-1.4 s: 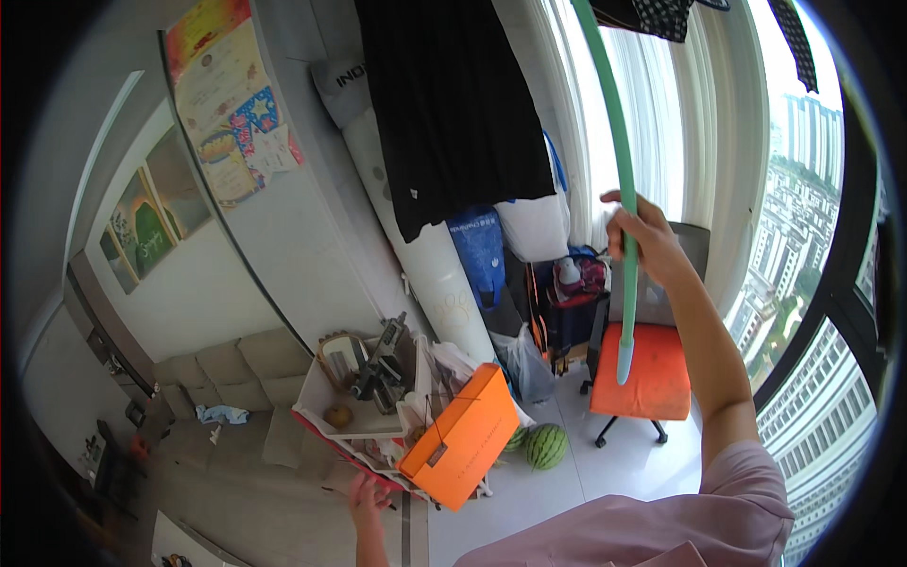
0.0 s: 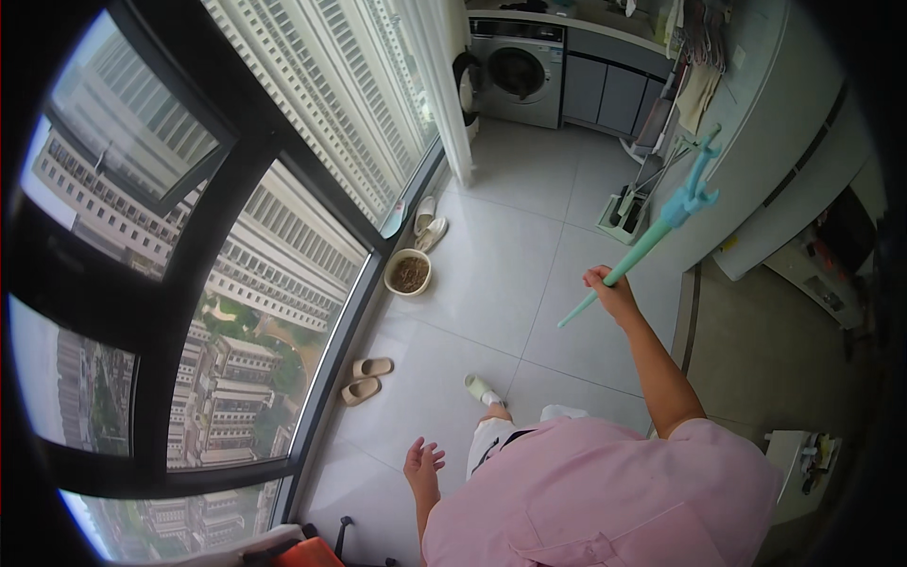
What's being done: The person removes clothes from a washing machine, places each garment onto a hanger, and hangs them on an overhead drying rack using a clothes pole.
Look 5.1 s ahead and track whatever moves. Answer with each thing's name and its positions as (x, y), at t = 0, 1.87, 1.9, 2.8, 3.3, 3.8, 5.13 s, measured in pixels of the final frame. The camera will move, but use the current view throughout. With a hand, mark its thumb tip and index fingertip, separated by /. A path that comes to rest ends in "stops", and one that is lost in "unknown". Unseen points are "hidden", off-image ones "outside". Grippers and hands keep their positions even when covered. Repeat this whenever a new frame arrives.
green clothes pole: (633, 257) outside outside (457, 27) (451, 18) outside outside
olive green T-shirt: hidden (523, 27) (523, 27) (520, 26) (518, 26) outside outside
left hand: (430, 448)/(425, 438) (517, 34)/(519, 35) (519, 37)/(520, 39) (526, 48)/(524, 51) (522, 40)/(517, 41) (521, 23)/(522, 27) (570, 8)/(567, 11)
right hand: (589, 274)/(588, 282) outside outside (520, 72)/(523, 73) (531, 34)/(529, 36) outside outside

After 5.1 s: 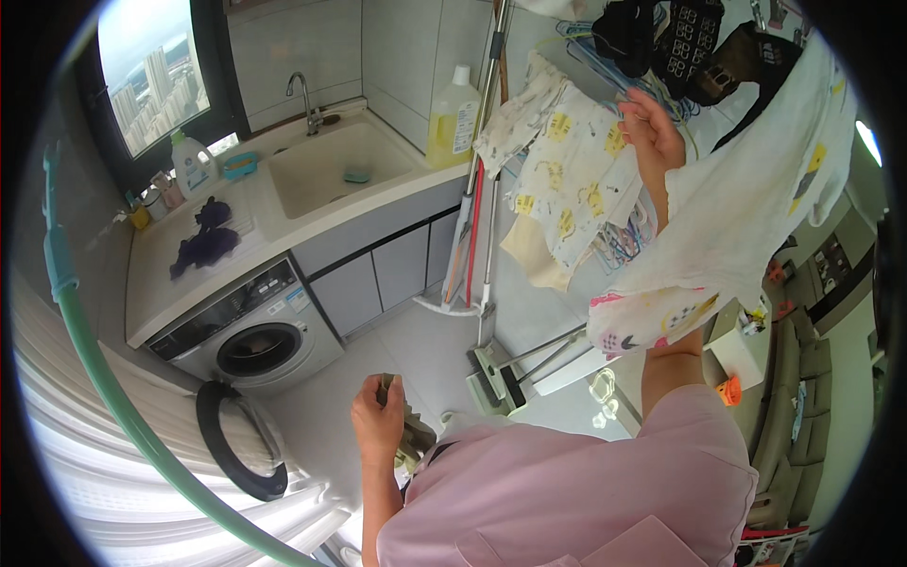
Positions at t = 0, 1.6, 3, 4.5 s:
green clothes pole: (142, 432) (140, 438) outside hidden
olive green T-shirt: (408, 432) (416, 403) (398, 492) (360, 511)
lavender clothes hanger: hidden hidden (385, 408) (409, 374)
left hand: (398, 379)/(392, 387) (413, 385)/(407, 391) (345, 437)/(338, 420) (293, 511)/(280, 506)
right hand: (634, 114)/(639, 90) (744, 90)/(745, 86) (437, 368)/(426, 376) (416, 359)/(411, 366)

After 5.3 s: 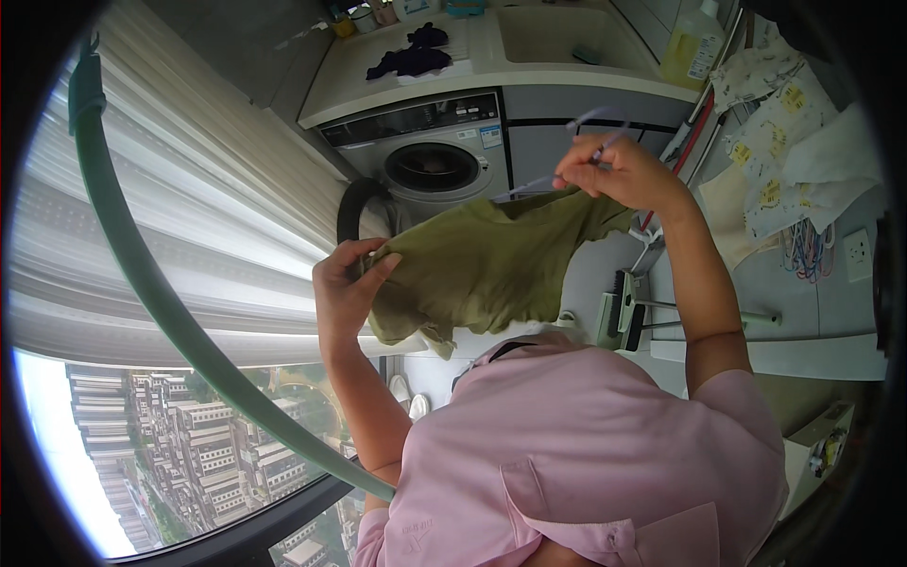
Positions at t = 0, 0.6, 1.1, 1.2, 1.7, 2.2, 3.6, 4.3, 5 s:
green clothes pole: (177, 326) (176, 350) (205, 376) (224, 369) (334, 311) (278, 301) (266, 266) (251, 281) (228, 275)
olive green T-shirt: (482, 266) (449, 251) (449, 206) (440, 184) (475, 108) (489, 104) (541, 203) (498, 243) (476, 247)
lavender clothes hanger: (574, 174) (530, 168) (370, 96) (375, 78) outside outside (507, 125) (414, 214) (416, 208)
left hand: (396, 256)/(385, 243) (355, 252)/(355, 246) (346, 269)/(342, 266) (395, 270)/(395, 266) (461, 221)/(473, 218) (483, 271)/(482, 271) (450, 179)/(447, 185) (462, 195)/(449, 192) (446, 193)/(439, 199)
right hand: (563, 178)/(560, 185) (520, 166)/(518, 173) (412, 41)/(437, 75) outside/(418, 18) unknown

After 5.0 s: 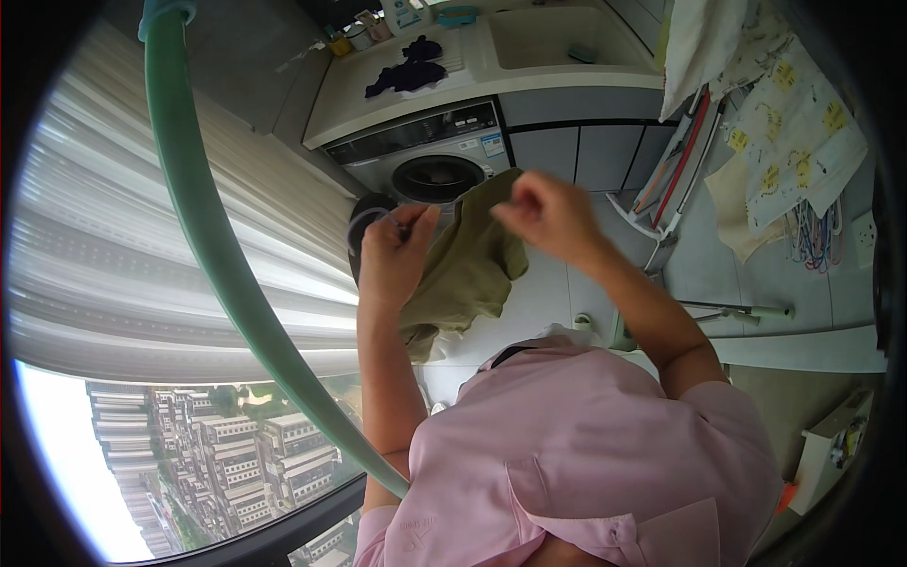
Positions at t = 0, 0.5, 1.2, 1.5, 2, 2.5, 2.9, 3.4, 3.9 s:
green clothes pole: (241, 298) (239, 293) (219, 324) (220, 343) (265, 367) (341, 407) (457, 434) outside outside
olive green T-shirt: (465, 262) (456, 268) (457, 263) (429, 267) (420, 264) (434, 341) (472, 371) outside outside
lavender clothes hanger: (407, 230) (401, 219) (369, 250) (346, 253) (326, 265) (368, 296) (391, 417) (484, 563) outside
left hand: (432, 214)/(428, 219) (429, 215)/(428, 214) (395, 232)/(397, 227) (368, 234)/(374, 229) (317, 245)/(333, 227) (371, 290)/(374, 275) (414, 402)/(421, 387) outside outside
right hand: (507, 208)/(526, 194) (495, 236)/(503, 236) (532, 183)/(528, 171) (536, 203)/(533, 196) (488, 299)/(484, 307) (514, 304)/(509, 306) (513, 408)/(490, 396) (488, 562)/(470, 548) outside

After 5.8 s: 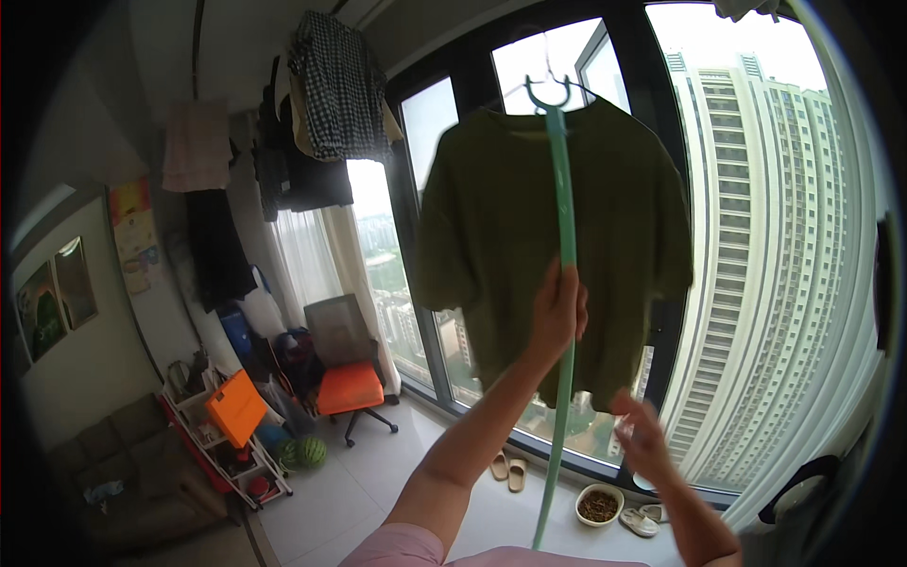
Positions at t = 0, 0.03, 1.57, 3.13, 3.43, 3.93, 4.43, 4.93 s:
green clothes pole: (568, 305) (567, 287) (441, 147) (794, 423) (824, 420) (870, 361) (843, 338) (846, 379)
olive green T-shirt: (553, 241) (542, 230) (370, 50) hidden hidden hidden hidden hidden
lavender clothes hanger: (553, 82) (543, 73) outside hidden hidden hidden hidden hidden
left hand: (570, 277)/(574, 263) (570, 258)/(573, 244) (235, 457)/(227, 448) (763, 390)/(762, 386) (795, 402)/(795, 403) (808, 455)/(806, 458) (844, 449)/(841, 452) unknown
right hand: (620, 424)/(627, 390) (601, 442)/(610, 405) (439, 146)/(436, 170) (785, 425)/(780, 440) (820, 416)/(812, 430) (869, 354)/(859, 360) unknown

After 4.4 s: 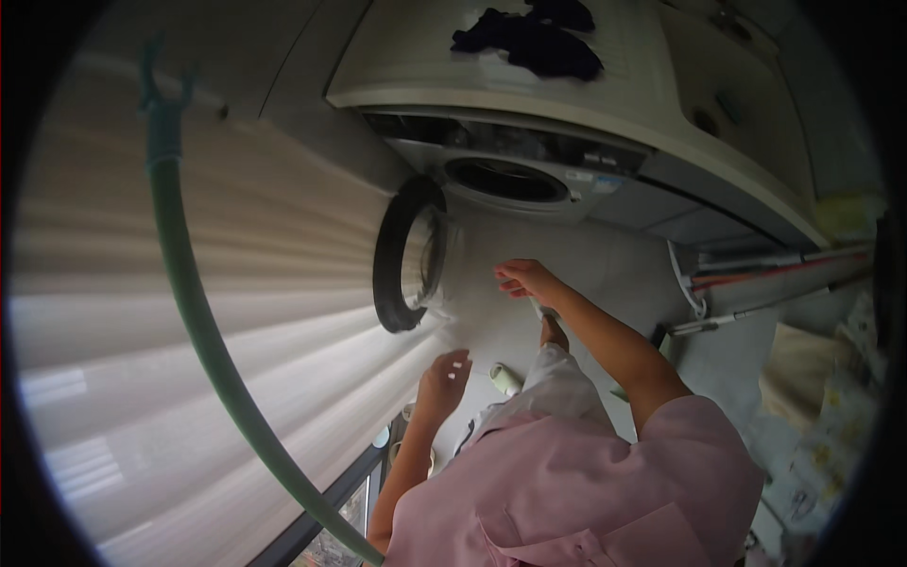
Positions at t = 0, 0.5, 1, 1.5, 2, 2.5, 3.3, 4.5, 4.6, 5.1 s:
green clothes pole: (227, 383) (301, 307) (361, 321) (367, 319) (322, 332) (226, 455) (242, 491) outside outside outside
white garment: hidden hidden hidden hidden (513, 214) (547, 381) (668, 496) (685, 487) (688, 493) (633, 557)
white cloth with yellow prints: (836, 447) (836, 447) (836, 447) (836, 447) (836, 447) (836, 447) (836, 447) hidden (848, 427) hidden
left hand: (470, 361)/(467, 353) (493, 302)/(486, 295) (485, 309)/(479, 307) (488, 304)/(483, 303) (488, 316)/(483, 304) (514, 419)/(467, 373) (590, 426)/(563, 388) (698, 474)/(707, 459) (690, 488)/(702, 470) (623, 560)/(637, 547)
right hand: (503, 266)/(498, 268) (508, 170)/(504, 175) (498, 145)/(493, 148) (504, 148)/(497, 149) (525, 224)/(519, 227) (633, 349)/(578, 365) (714, 487)/(711, 462) unknown

